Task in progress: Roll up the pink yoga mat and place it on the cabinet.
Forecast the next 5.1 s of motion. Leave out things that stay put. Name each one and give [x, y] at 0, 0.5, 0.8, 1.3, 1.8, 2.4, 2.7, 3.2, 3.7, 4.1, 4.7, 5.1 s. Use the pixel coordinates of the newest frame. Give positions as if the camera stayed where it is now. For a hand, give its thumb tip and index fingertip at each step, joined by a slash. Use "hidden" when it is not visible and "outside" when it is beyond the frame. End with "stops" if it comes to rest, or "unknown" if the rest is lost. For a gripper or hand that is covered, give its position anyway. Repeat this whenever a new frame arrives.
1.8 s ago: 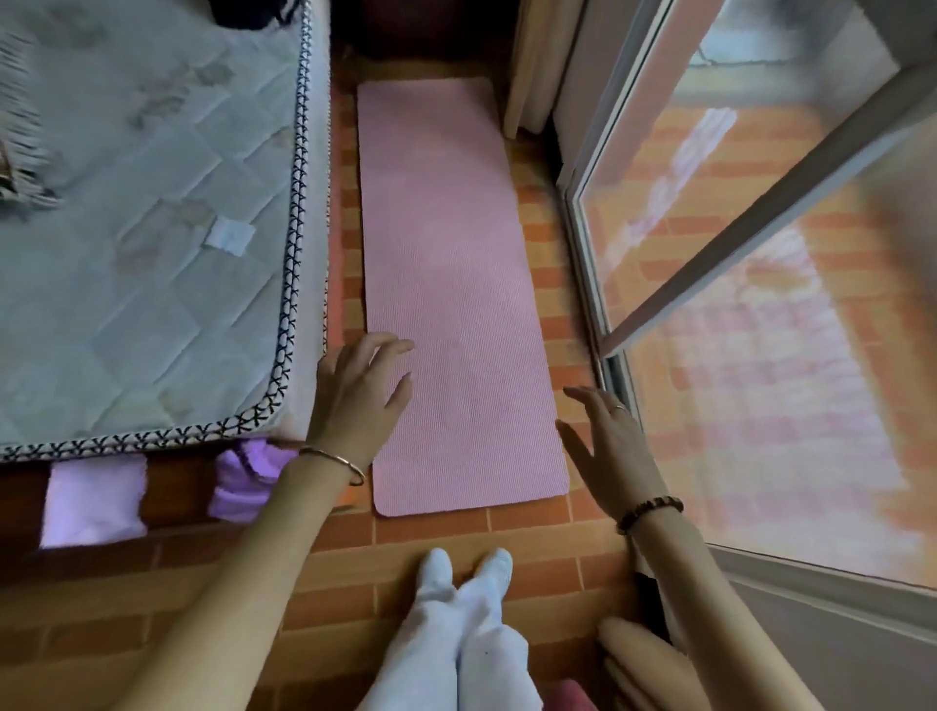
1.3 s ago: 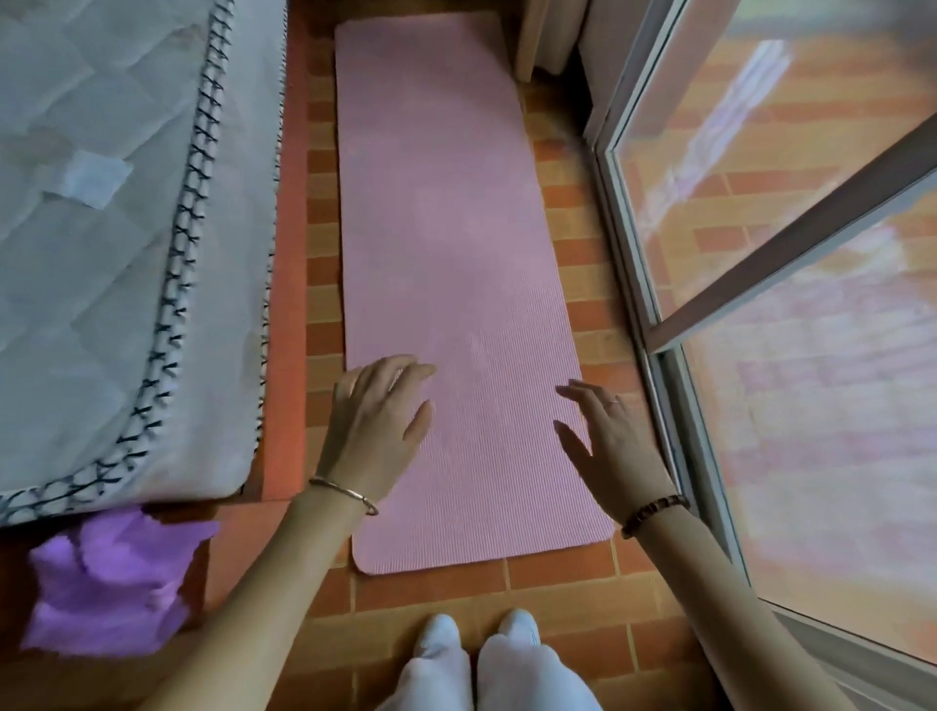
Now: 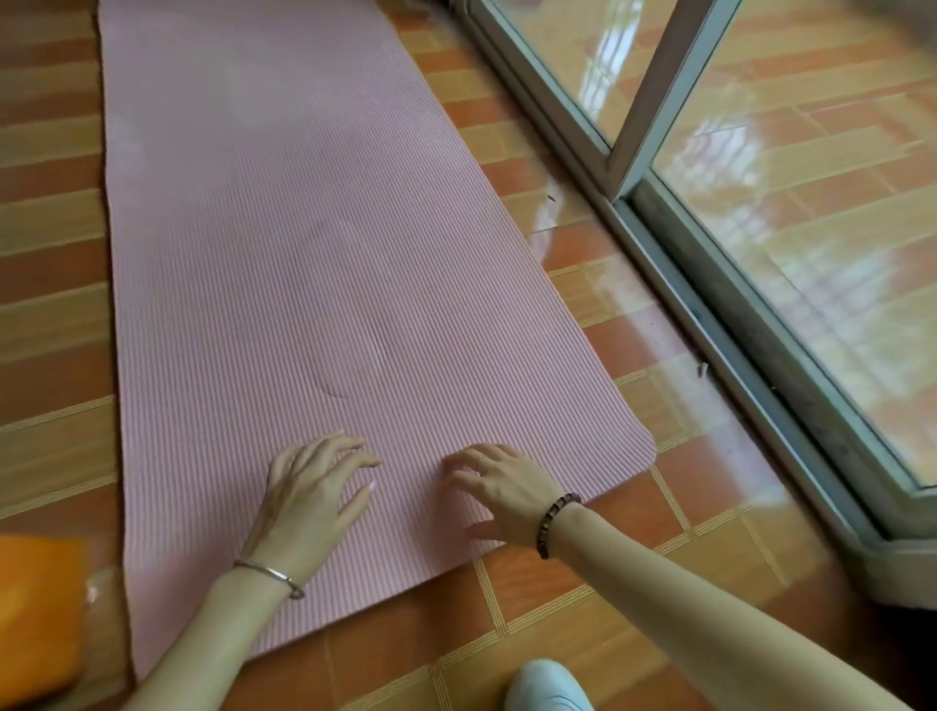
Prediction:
pink yoga mat: [315, 249] [315, 249] [308, 280] [313, 285] [318, 257] [306, 261] [306, 251] [307, 242] [305, 248] [315, 268] [312, 255] [314, 257]
left hand: [371, 486]/[372, 469] [378, 509]/[381, 486] [393, 490]/[394, 468] [331, 477]/[330, 409] [301, 455]/[304, 373] [302, 473]/[262, 421] [296, 437]/[254, 392] [296, 382]/[256, 358] [286, 466]/[280, 378] [284, 464]/[307, 398] [305, 441]/[274, 367] [285, 448]/[286, 370]
right hand: [464, 534]/[447, 481] [466, 558]/[450, 503] [442, 469]/[446, 461] [420, 345]/[416, 341] [455, 404]/[411, 340] [428, 402]/[409, 358] [408, 377]/[403, 346] [413, 352]/[411, 311] [453, 392]/[421, 312] [481, 389]/[452, 354] [449, 391]/[429, 312] [456, 373]/[435, 317]

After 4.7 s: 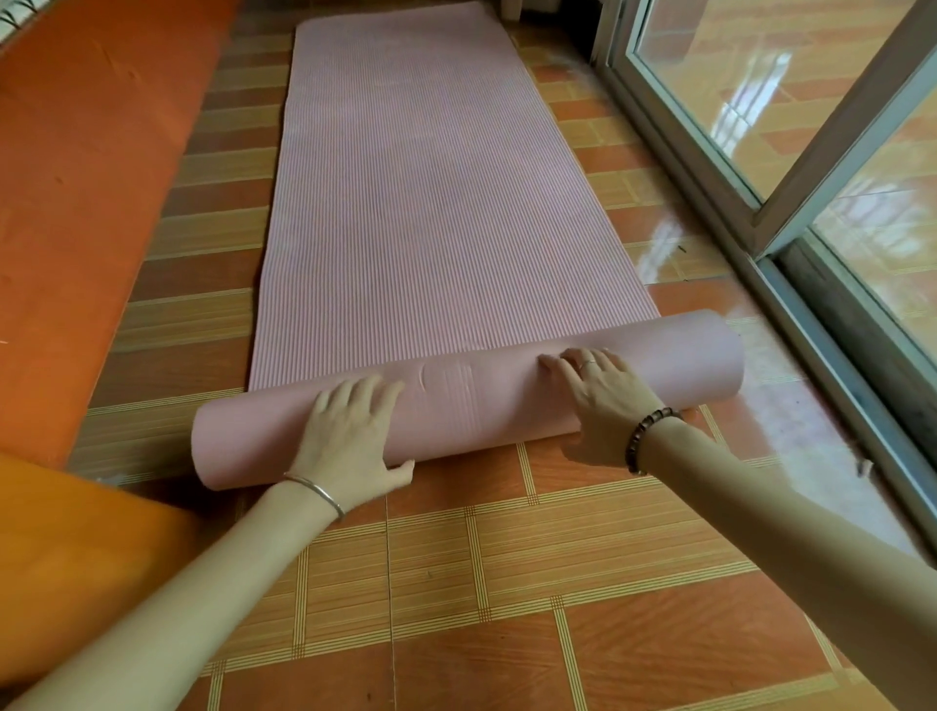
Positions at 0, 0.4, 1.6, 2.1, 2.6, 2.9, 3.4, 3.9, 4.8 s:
pink yoga mat: [447, 286] [446, 288] [454, 279] [451, 319] [451, 304] [449, 291] [456, 323] [456, 313] [457, 346]
left hand: [409, 466]/[393, 388] [388, 469]/[402, 392] [397, 451]/[400, 370] [383, 471]/[399, 392] [372, 408]/[387, 368] [400, 466]/[391, 366] [408, 463]/[407, 390] [391, 414]/[383, 366] [400, 467]/[412, 395]
right hand: [559, 442]/[548, 356] [567, 423]/[553, 362] [580, 426]/[565, 364] [572, 450]/[553, 382] [562, 383]/[552, 357] [543, 429]/[529, 339] [552, 440]/[536, 380] [554, 390]/[540, 346] [555, 441]/[537, 392]

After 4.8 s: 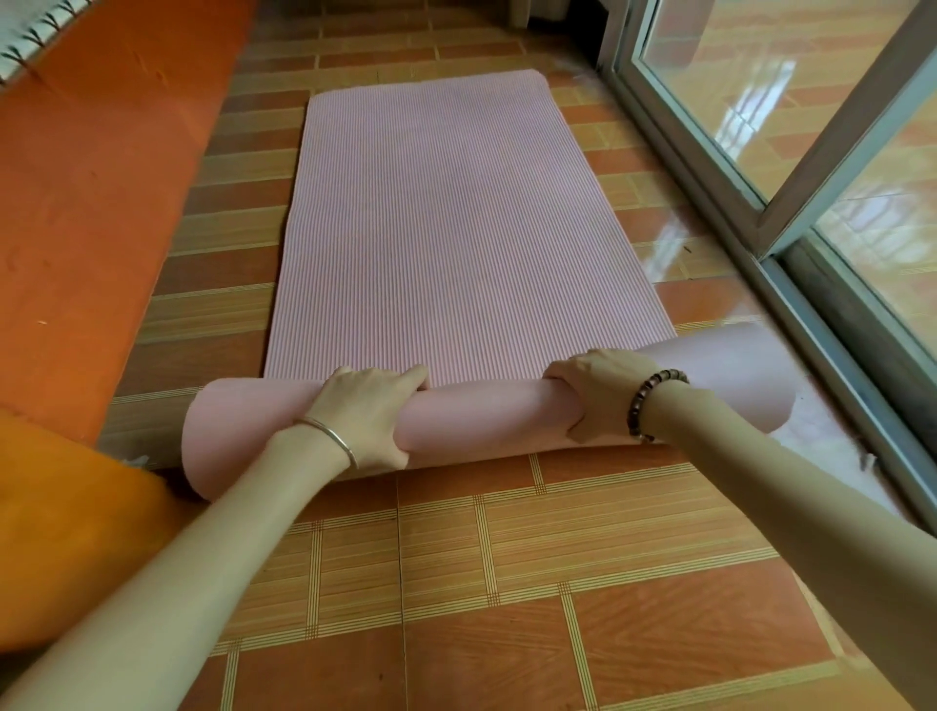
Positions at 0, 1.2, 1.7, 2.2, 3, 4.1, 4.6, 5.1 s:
pink yoga mat: [468, 337] [465, 310] [472, 339] [470, 310] [470, 317] [471, 316] [482, 337] [491, 358]
left hand: [413, 453]/[425, 384] [416, 456]/[419, 373] [436, 463]/[439, 371] [421, 382]/[415, 339] [427, 420]/[427, 351] [427, 428]/[428, 317] [420, 429]/[441, 347] [447, 440]/[451, 344]
right hand: [564, 430]/[546, 383] [546, 403]/[529, 344] [561, 451]/[535, 368] [540, 379]/[540, 325] [536, 401]/[530, 344] [548, 414]/[536, 316] [551, 427]/[543, 356] [573, 430]/[561, 333]

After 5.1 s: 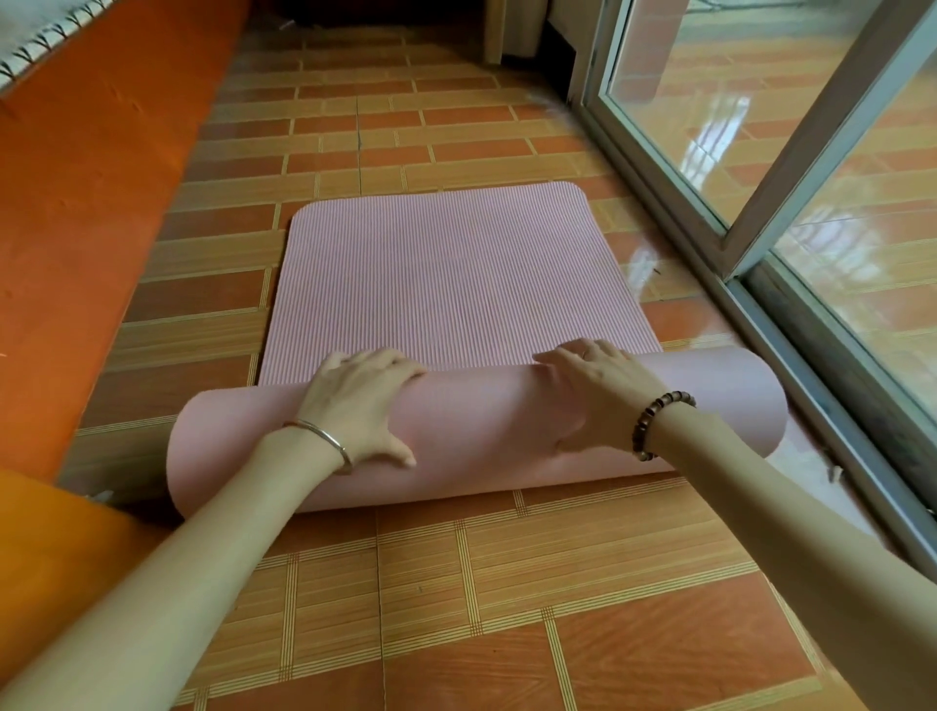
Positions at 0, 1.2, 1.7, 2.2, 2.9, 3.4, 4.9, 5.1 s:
pink yoga mat: [468, 381] [471, 385] [467, 351] [467, 357] [468, 359] [469, 350] [473, 365] [475, 394]
left hand: [425, 464]/[429, 368] [424, 470]/[419, 365] [430, 413]/[404, 344] [401, 449]/[410, 369] [389, 405]/[397, 342] [396, 445]/[397, 345] [406, 452]/[405, 364] [421, 453]/[419, 367]
right hand: [551, 451]/[536, 355] [536, 458]/[526, 357] [511, 416]/[532, 336] [540, 417]/[525, 356] [538, 388]/[537, 333] [534, 402]/[523, 323] [528, 419]/[521, 344] [531, 433]/[522, 356]

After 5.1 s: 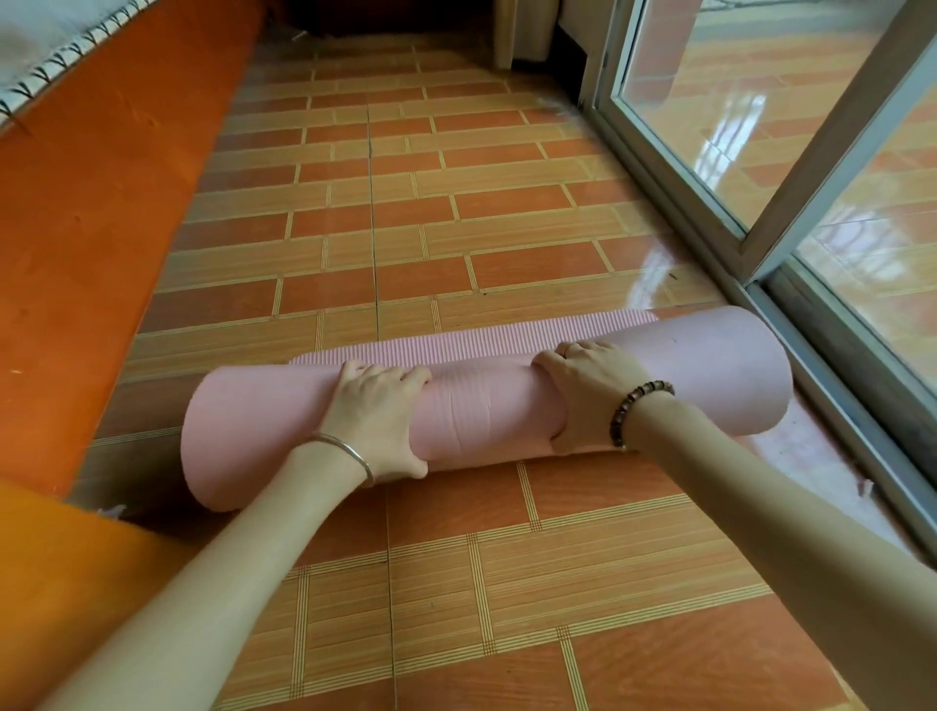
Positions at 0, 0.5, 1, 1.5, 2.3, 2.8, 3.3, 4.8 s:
pink yoga mat: [488, 406] [482, 396] [494, 378] [494, 364] [466, 25] [653, 4] outside hidden
left hand: [433, 466]/[431, 378] [409, 412]/[414, 361] [400, 391]/[402, 343] [371, 381]/[371, 330] outside unknown
right hand: [545, 446]/[535, 366] [569, 387]/[528, 348] [422, 435]/[423, 323] [432, 421]/[428, 326] [521, 47]/outside [729, 51]/outside outside unknown

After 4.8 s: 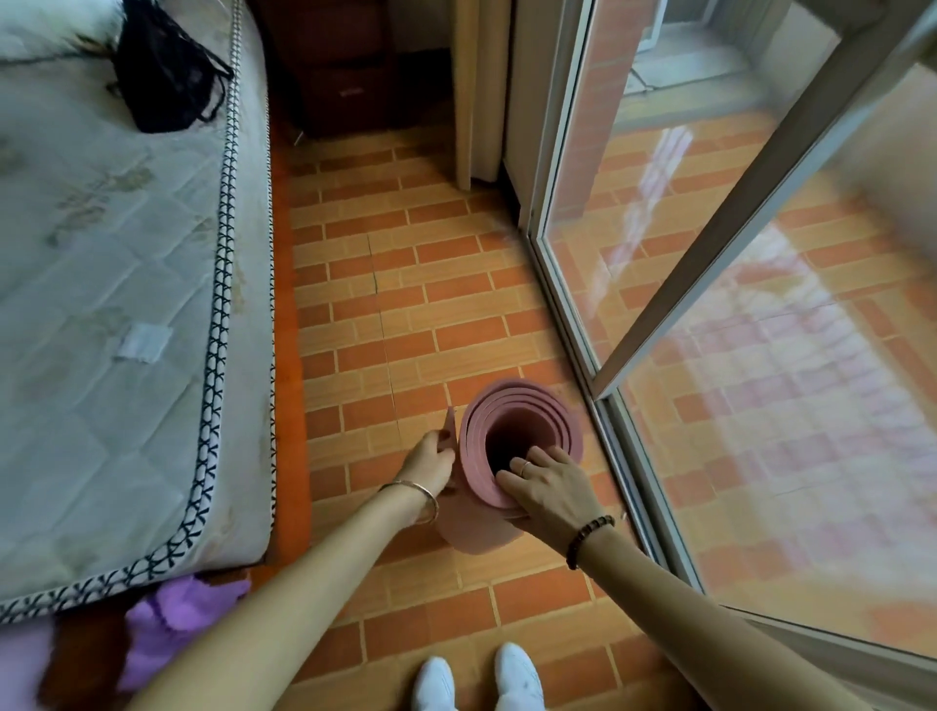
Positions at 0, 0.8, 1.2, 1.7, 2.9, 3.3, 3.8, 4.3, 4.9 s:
pink yoga mat: [501, 472] [456, 665] outside outside hidden hidden hidden hidden hidden
left hand: [450, 452]/[459, 449] [392, 635]/[383, 571] outside outside unknown
right hand: [512, 507]/[516, 494] [452, 610]/[453, 509] outside/[280, 710] outside unknown

